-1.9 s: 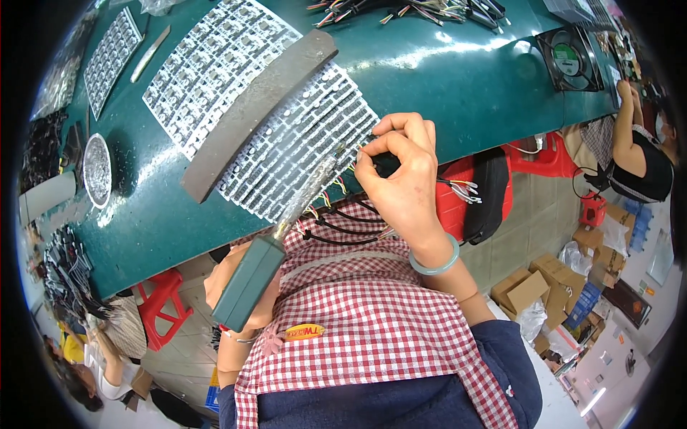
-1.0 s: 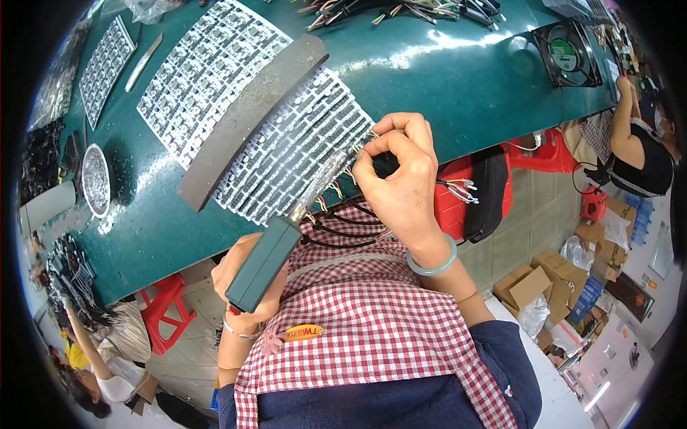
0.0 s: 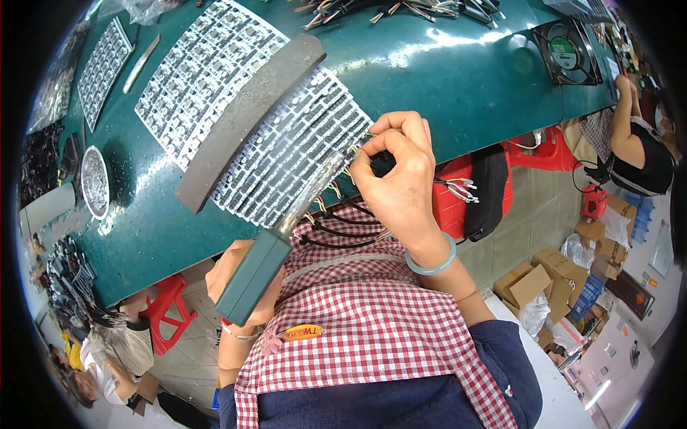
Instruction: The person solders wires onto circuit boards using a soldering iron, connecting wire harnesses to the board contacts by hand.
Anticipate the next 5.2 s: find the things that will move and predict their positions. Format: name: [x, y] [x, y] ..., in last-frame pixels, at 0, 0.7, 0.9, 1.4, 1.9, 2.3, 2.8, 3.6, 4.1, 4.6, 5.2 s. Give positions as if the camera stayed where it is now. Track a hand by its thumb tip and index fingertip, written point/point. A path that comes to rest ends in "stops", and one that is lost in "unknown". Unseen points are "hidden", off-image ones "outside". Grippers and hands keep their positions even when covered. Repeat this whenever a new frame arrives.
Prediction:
green soldering gun: [266, 254] [269, 245] [274, 239] [284, 233] [284, 232] [219, 266] [99, 257] [141, 261] [166, 263] [217, 261] [242, 258]
black cable with colored wire ends: [437, 180] [437, 184] [439, 187] [439, 187] [438, 187] [438, 191] [448, 196] [424, 176] stops
black cable with colored wire ends: hidden hidden hidden hidden hidden hidden hidden [435, 89] [412, 85] [394, 142] [383, 181]
left hand: [275, 265]/[269, 253] [271, 261]/[266, 243] [276, 259]/[271, 243] [281, 261]/[272, 241] [280, 260]/[271, 247] [252, 273]/[234, 253] [124, 264]/[113, 258] [175, 265]/[146, 253] [201, 267]/[171, 252] [240, 272]/[213, 252] [266, 271]/[251, 258]
right hand: [368, 155]/[371, 155] [368, 153]/[371, 154] [369, 151]/[372, 148] [371, 150]/[371, 148] [371, 150]/[371, 148] [369, 150]/[373, 150] [378, 143]/[381, 145] [444, 98]/[447, 86] [392, 88]/[398, 81] [373, 140]/[379, 134] [362, 162]/[359, 156]

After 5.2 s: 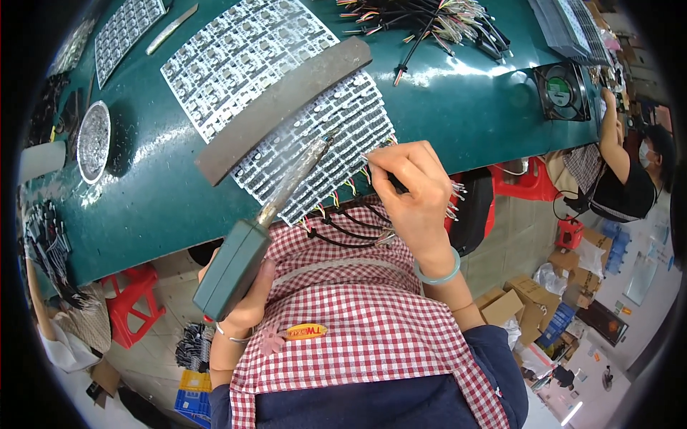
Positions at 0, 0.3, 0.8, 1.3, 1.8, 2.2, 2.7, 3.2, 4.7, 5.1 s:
green soldering gun: [244, 246] [253, 249] [266, 249] [279, 246] [287, 248] [269, 260] [268, 258] [268, 256] [284, 238] [286, 237]
left hand: [267, 262]/[254, 246] [269, 268]/[259, 248] [275, 271]/[270, 254] [281, 270]/[278, 254] [282, 267]/[273, 251] [276, 272]/[266, 252] [270, 273]/[266, 255] [269, 273]/[266, 257] [278, 263]/[277, 244] [280, 260]/[275, 243]
right hand: [379, 165]/[380, 158] [372, 173]/[372, 165] [372, 175]/[367, 168] [370, 177]/[368, 167] [371, 177]/[370, 167] [371, 177]/[370, 167] [364, 177]/[366, 171] [370, 174]/[374, 167] [375, 164]/[379, 162] [376, 164]/[379, 163]

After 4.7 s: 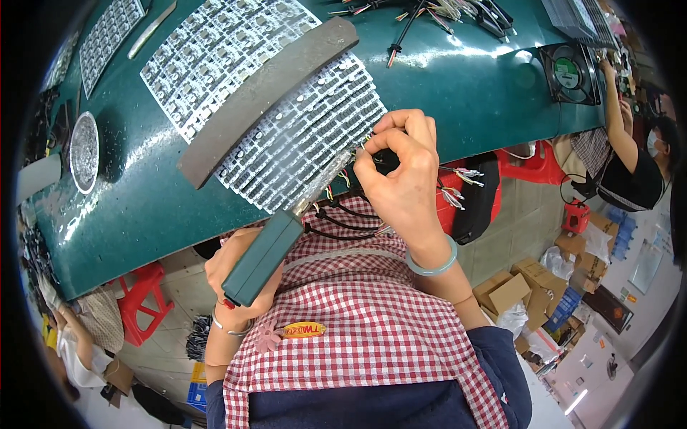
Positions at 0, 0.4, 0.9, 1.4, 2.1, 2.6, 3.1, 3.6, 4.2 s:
green soldering gun: [277, 234] [279, 233] [254, 251] [251, 249] [265, 250] [272, 249] [254, 263] [250, 255] [270, 240]
black cable with colored wire ends: [393, 167] [392, 166] [393, 167] [398, 176] [379, 176] [378, 175] [377, 175] [387, 174] [388, 170]
left hand: [273, 260]/[270, 241] [275, 256]/[268, 239] [264, 265]/[256, 248] [262, 267]/[253, 249] [265, 268]/[261, 254] [271, 267]/[262, 249] [266, 273]/[256, 261] [261, 269]/[252, 251] [274, 260]/[263, 234]
right hand: [369, 152]/[374, 150] [371, 152]/[374, 151] [369, 152]/[375, 151] [366, 159]/[373, 154] [358, 163]/[365, 160] [359, 161]/[365, 160] [360, 162]/[364, 160] [362, 158]/[369, 158] [366, 156]/[372, 158]

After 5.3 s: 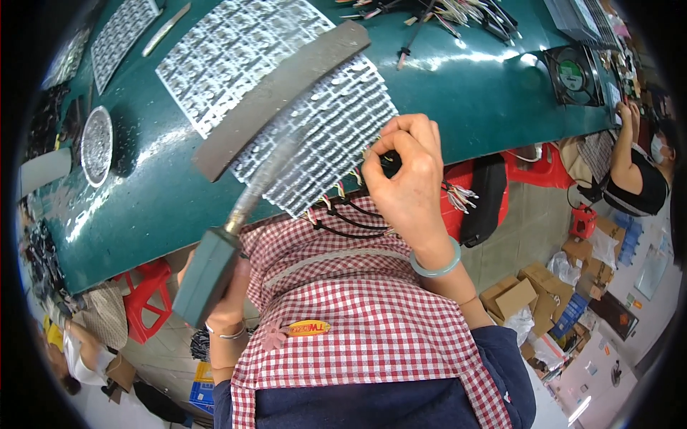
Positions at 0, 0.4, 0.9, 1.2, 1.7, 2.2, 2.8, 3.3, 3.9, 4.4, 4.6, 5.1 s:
green soldering gun: [216, 253] [93, 225] [123, 243] [149, 249] [188, 260] [248, 256] [266, 251] [265, 257] [269, 257] [271, 257] [255, 273] [251, 267]
black cable with colored wire ends: [418, 28] [419, 29] [420, 30] [412, 78] [541, 68] [384, 191] [380, 193] [372, 199] [371, 200] [372, 199] [372, 200] [367, 190]
left hand: [239, 259]/[224, 242] [114, 224]/[98, 224] [161, 248]/[129, 236] [188, 259]/[158, 241] [219, 269]/[192, 251] [264, 271]/[250, 253] [275, 271]/[267, 255] [272, 274]/[267, 260] [274, 274]/[265, 256] [272, 273]/[264, 260] [267, 281]/[257, 270] [262, 279]/[255, 269]
right hand: [380, 155]/[384, 157] [381, 153]/[386, 154] [415, 58]/[402, 52] [380, 110]/[368, 103] [519, 46]/[526, 25] [370, 174]/[364, 164] [367, 174]/[360, 166] [359, 180]/[352, 173] [357, 182]/[350, 173] [354, 181]/[350, 172] [355, 181]/[350, 173] [355, 174]/[359, 169]

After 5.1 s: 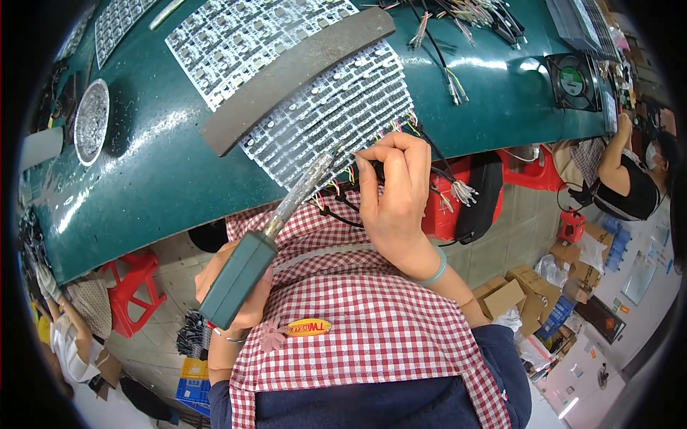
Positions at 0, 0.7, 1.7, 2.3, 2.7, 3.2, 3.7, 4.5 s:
green soldering gun: [250, 255] [250, 251] [254, 249] [263, 243] [271, 237] [275, 233] [281, 231] [255, 245]
left hand: [262, 269]/[255, 257] [263, 267]/[256, 255] [264, 262]/[257, 249] [270, 258]/[263, 242] [275, 256]/[268, 233] [278, 251]/[269, 230] [278, 250]/[271, 234] [272, 258]/[254, 239]

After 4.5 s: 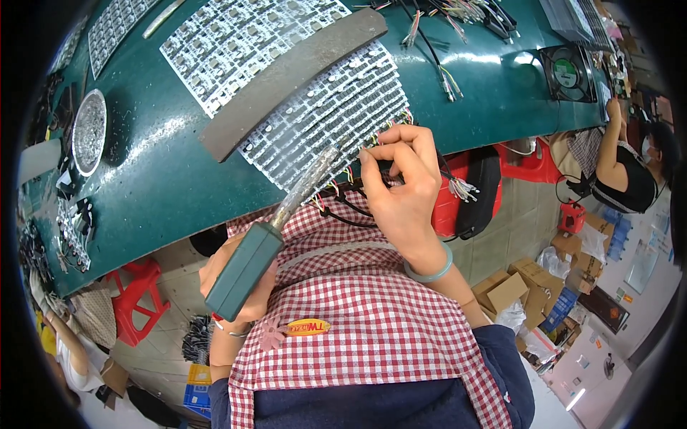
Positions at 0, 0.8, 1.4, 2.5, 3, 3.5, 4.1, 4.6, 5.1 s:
green soldering gun: [257, 248] [260, 246] [273, 239] [250, 256] [258, 244] [271, 234] [282, 228] [279, 229] [261, 241]
left hand: [274, 260]/[256, 242] [276, 259]/[259, 241] [277, 259]/[266, 237] [262, 266]/[254, 254] [267, 261]/[261, 245] [273, 254]/[266, 230] [278, 252]/[272, 233] [275, 252]/[267, 236] [266, 262]/[261, 242]

